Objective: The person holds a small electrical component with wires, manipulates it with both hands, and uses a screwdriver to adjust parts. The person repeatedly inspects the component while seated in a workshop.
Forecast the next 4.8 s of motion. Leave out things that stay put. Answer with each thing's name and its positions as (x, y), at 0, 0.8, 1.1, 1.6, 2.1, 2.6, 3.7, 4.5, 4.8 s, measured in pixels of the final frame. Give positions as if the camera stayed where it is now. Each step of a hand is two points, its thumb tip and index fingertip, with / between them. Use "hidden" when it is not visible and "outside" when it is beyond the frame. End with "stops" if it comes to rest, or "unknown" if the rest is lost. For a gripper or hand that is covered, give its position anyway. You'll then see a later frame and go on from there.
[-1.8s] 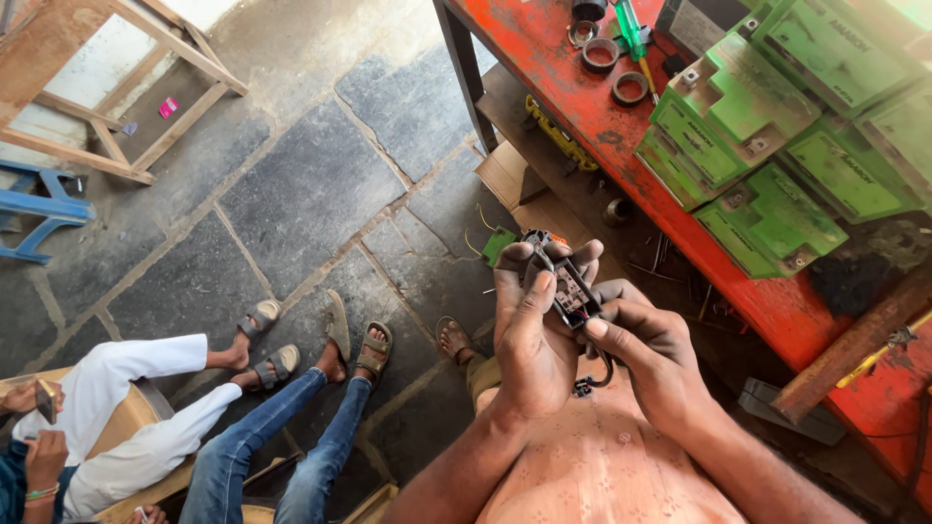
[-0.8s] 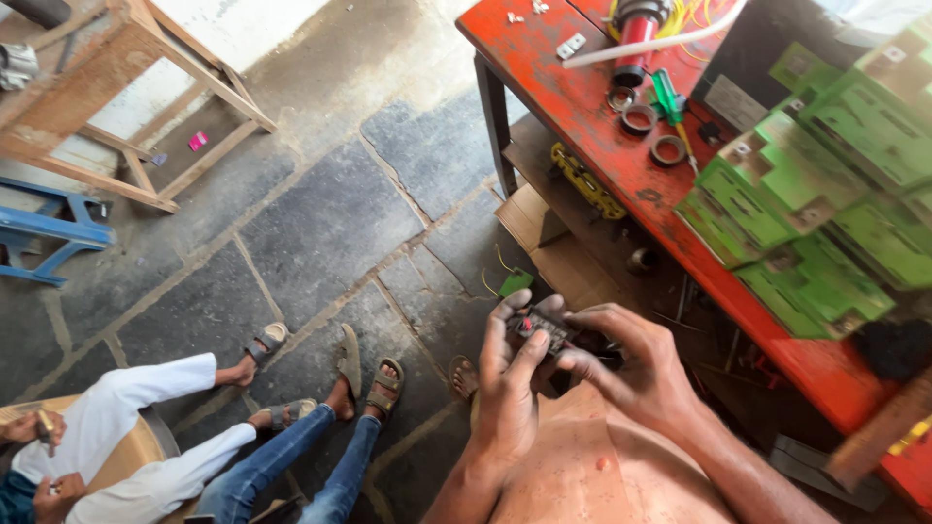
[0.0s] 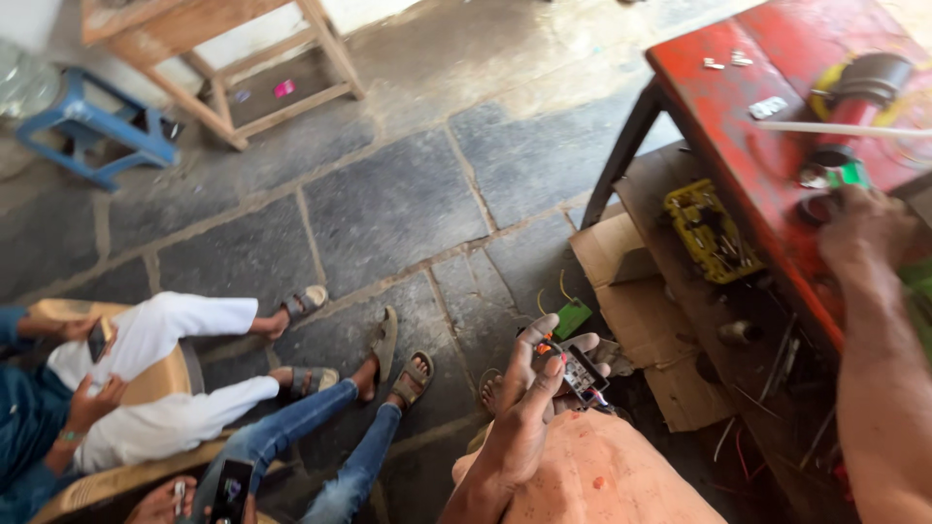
small black circuit module with wires and orange fan-ended bulb: (581, 374) (578, 351) (608, 333) (635, 333) (641, 330) (653, 337) (661, 337) (666, 339) (668, 344)
black ribbed casing cover: hidden (875, 171) (880, 177) (662, 328) (665, 342) (680, 347) stops
left hand: (553, 356)/(553, 318) (538, 328)/(562, 296) (567, 310)/(591, 283) (619, 309)/(634, 284) (650, 358)/(643, 294) (660, 363)/(658, 298) (661, 360)/(671, 306) (662, 359)/(677, 310) (691, 382)/(678, 316)
right hand: (834, 209)/(846, 201) (859, 160)/(874, 136) (925, 182)/(912, 146) (664, 350)/(684, 308) (665, 364)/(686, 322) (676, 369)/(706, 331) (675, 369)/(713, 340) stops

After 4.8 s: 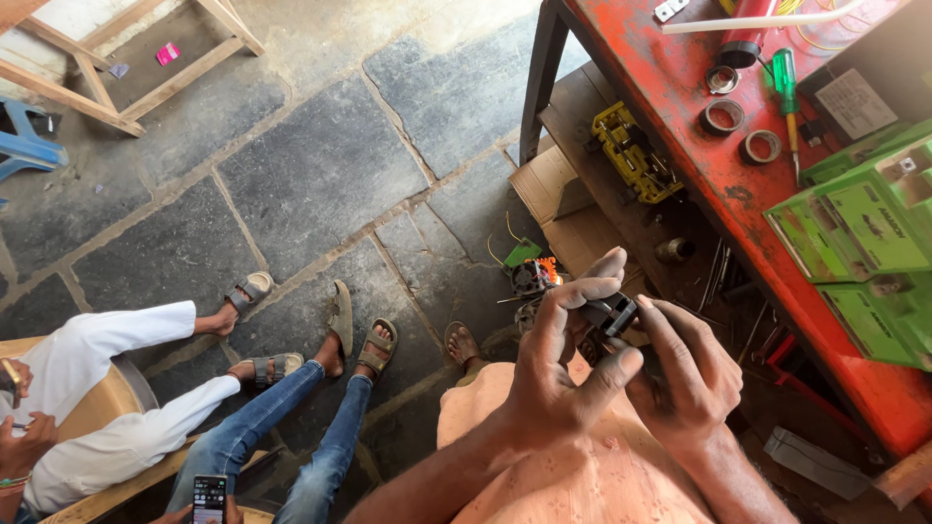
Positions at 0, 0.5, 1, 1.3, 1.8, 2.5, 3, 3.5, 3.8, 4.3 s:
small black circuit module with wires and orange fan-ended bulb: (604, 314) (598, 318) (598, 323) (594, 321) (595, 322) (599, 328) (584, 310) (573, 303) (579, 307) (594, 314)
black ribbed casing cover: (619, 319) (614, 324) (614, 328) (608, 328) (619, 337) (612, 333) (595, 311) (575, 303) (580, 307) (595, 314)
left hand: (630, 357)/(610, 287) (618, 338)/(610, 293) (611, 341)/(610, 300) (615, 340)/(602, 295) (561, 327)/(604, 292) (621, 342)/(616, 308) (584, 304)/(587, 274) (558, 283)/(574, 270) (563, 280)/(582, 270) (583, 292)/(595, 271)
right hand: (619, 340)/(646, 301) (619, 341)/(643, 310) (610, 350)/(641, 315) (613, 357)/(638, 319) (603, 355)/(646, 325) (611, 362)/(643, 325) (597, 367)/(630, 317) (653, 328)/(610, 310) (629, 336)/(613, 312) (606, 351)/(619, 329)

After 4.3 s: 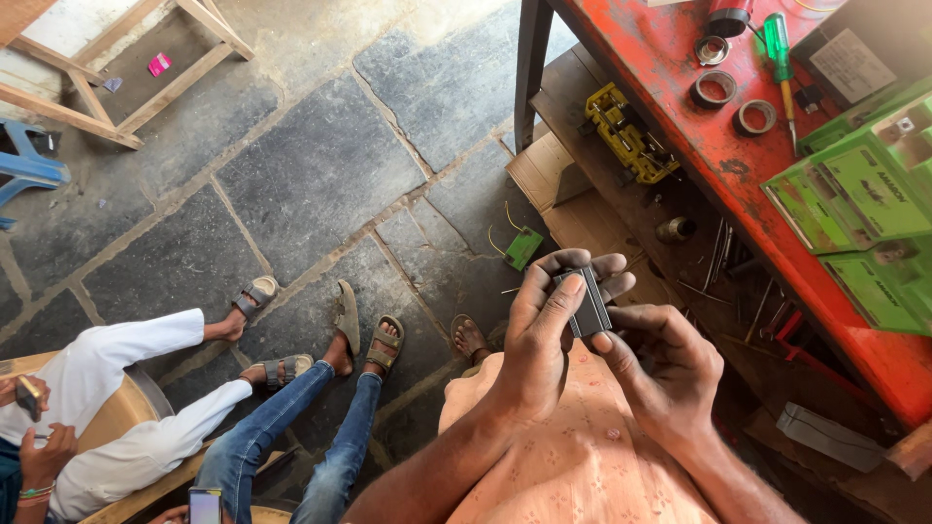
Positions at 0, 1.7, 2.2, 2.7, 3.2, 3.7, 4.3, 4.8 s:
small black circuit module with wires and orange fan-ended bulb: (585, 301) (604, 276) (653, 323) (662, 354) (639, 347) (655, 341) (658, 344) (583, 326)
black ribbed casing cover: (587, 301) (618, 288) (660, 330) (667, 357) (644, 349) (663, 346) (666, 348) hidden
right hand: (601, 338)/(612, 315) (634, 300)/(614, 285) (643, 353)/(653, 322) (657, 386)/(650, 342) (648, 372)/(642, 332) (651, 367)/(690, 334) (677, 373)/(713, 341) (611, 354)/(600, 340)

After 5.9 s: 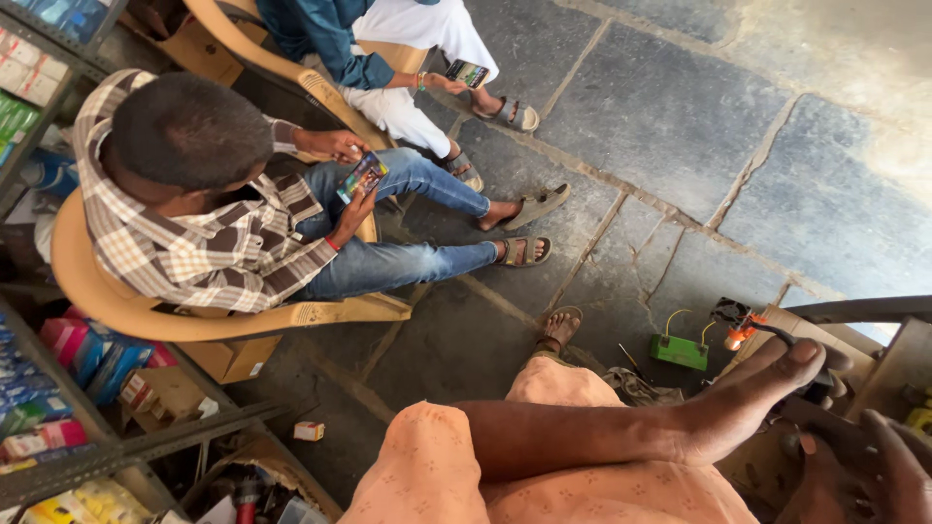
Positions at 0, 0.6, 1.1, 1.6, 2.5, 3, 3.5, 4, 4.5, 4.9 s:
small black circuit module with wires and orange fan-ended bulb: (810, 387) (761, 373) (775, 369) (776, 374) (770, 366) (776, 376) (761, 368) (750, 364) (756, 385) (792, 413)
black ribbed casing cover: (815, 416) (793, 404) (782, 387) (781, 389) (774, 374) (780, 382) (767, 371) (752, 365) (760, 388) (795, 418)
left hand: (800, 344)/(837, 379) (740, 336)/(782, 344) (743, 376)/(797, 334) (742, 383)/(806, 337) (780, 387)/(800, 348) (793, 398)/(813, 361) (766, 333)/(798, 338) (761, 328)/(783, 349) (779, 355)/(800, 360) (810, 442)/(833, 397)
right hand: (810, 436)/(874, 428) (788, 425)/(834, 405) (745, 403)/(816, 387) (744, 401)/(816, 392) (763, 400)/(815, 382) (772, 404)/(822, 396) (803, 430)/(810, 393) (785, 418)/(777, 396) (754, 419)/(767, 396) (764, 445)/(777, 409)

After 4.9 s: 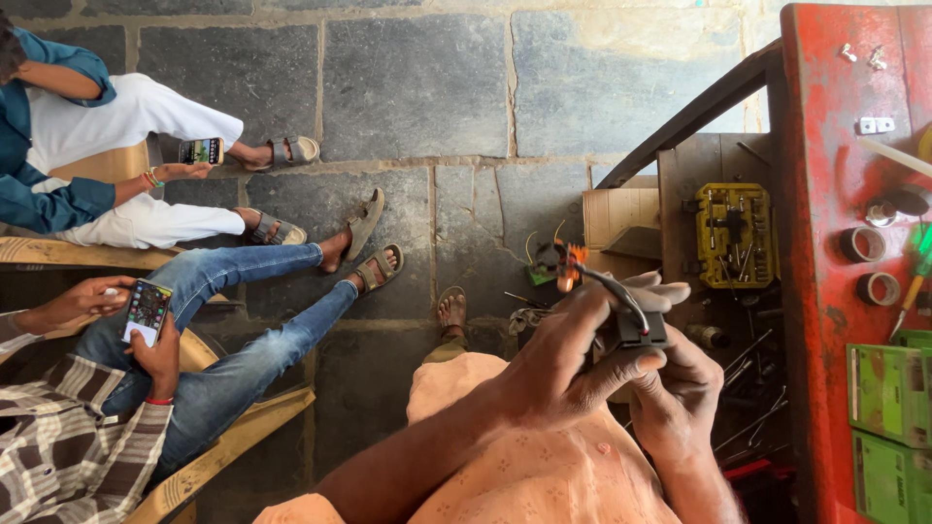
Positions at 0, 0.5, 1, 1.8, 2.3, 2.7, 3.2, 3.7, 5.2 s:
left hand: (658, 362)/(654, 308) (661, 375)/(662, 324) (621, 325)/(646, 297) (612, 307)/(654, 294) (619, 316)/(650, 285) (623, 320)/(650, 289) (655, 358)/(655, 318) (656, 363)/(658, 326) (664, 368)/(662, 322)
right hand: (637, 364)/(631, 323) (638, 372)/(638, 341) (624, 374)/(663, 324) (627, 365)/(672, 327) (643, 360)/(667, 321) (650, 358)/(669, 326) (631, 361)/(641, 322) stops

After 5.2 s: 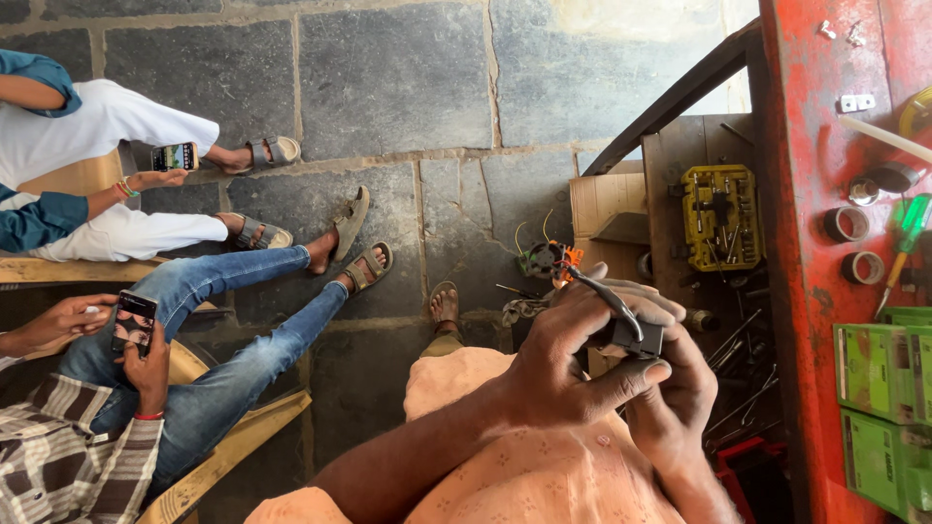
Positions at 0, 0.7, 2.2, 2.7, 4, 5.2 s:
small black circuit module with wires and orange fan-ended bulb: (635, 338) (634, 353) (649, 329) (744, 388) outside outside
black ribbed casing cover: (639, 339) (638, 355) (653, 331) (749, 390) outside outside
left hand: (656, 373)/(653, 326) (660, 383)/(656, 344) (654, 313)/(665, 294) (762, 409)/(770, 364) outside outside
right hand: (637, 367)/(635, 323) (622, 366)/(635, 329) (642, 354)/(630, 336) (735, 418)/(704, 403) outside outside

